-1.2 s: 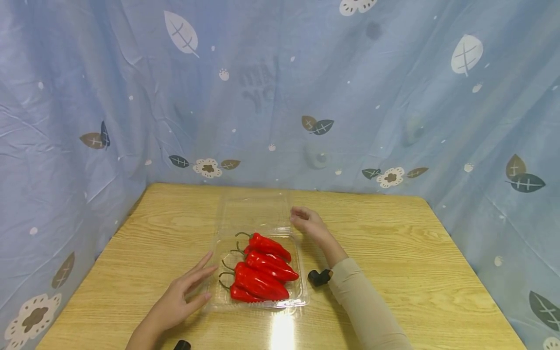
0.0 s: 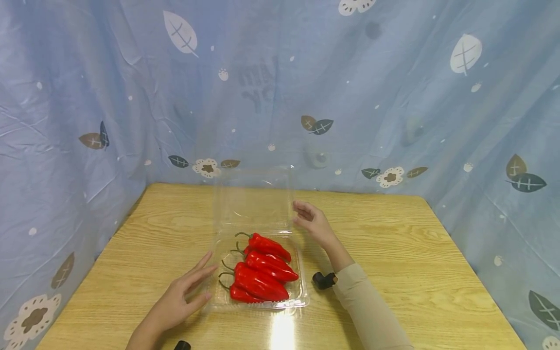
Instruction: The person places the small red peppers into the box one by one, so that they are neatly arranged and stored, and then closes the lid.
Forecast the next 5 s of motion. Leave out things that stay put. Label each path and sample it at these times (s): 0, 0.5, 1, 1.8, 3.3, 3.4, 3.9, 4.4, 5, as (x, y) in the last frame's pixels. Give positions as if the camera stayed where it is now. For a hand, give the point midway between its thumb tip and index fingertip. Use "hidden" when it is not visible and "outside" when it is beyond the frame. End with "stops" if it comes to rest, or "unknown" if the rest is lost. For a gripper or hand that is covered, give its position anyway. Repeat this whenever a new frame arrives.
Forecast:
clear plastic clamshell box lid: (254, 198) (253, 197) (254, 199) (255, 209) (254, 253) (254, 255) (253, 263) stops
left hand: (214, 282) (214, 282) (215, 282) (214, 281) (213, 282) (213, 282) (209, 278) (200, 267) (206, 274)
right hand: (295, 212) (297, 214) (299, 221) (302, 232) (305, 245) (305, 247) (304, 254) (303, 259) (304, 261)

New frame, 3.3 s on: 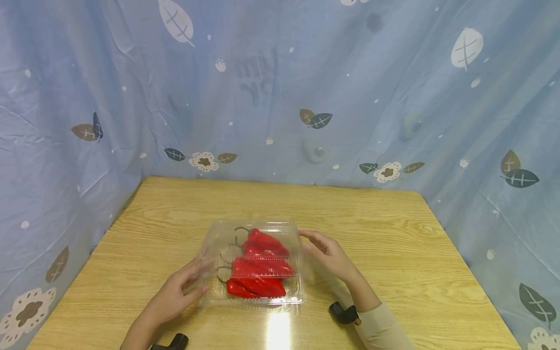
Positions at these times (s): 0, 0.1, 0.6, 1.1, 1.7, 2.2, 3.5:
clear plastic clamshell box lid: (252, 248) (252, 250) (251, 257) (252, 260) (252, 261) stops
left hand: (211, 276) (211, 276) (207, 272) (197, 262) (204, 269) (209, 274) (211, 275)
right hand: (303, 240) (302, 241) (302, 249) (301, 254) (302, 255) (300, 265) (298, 270)

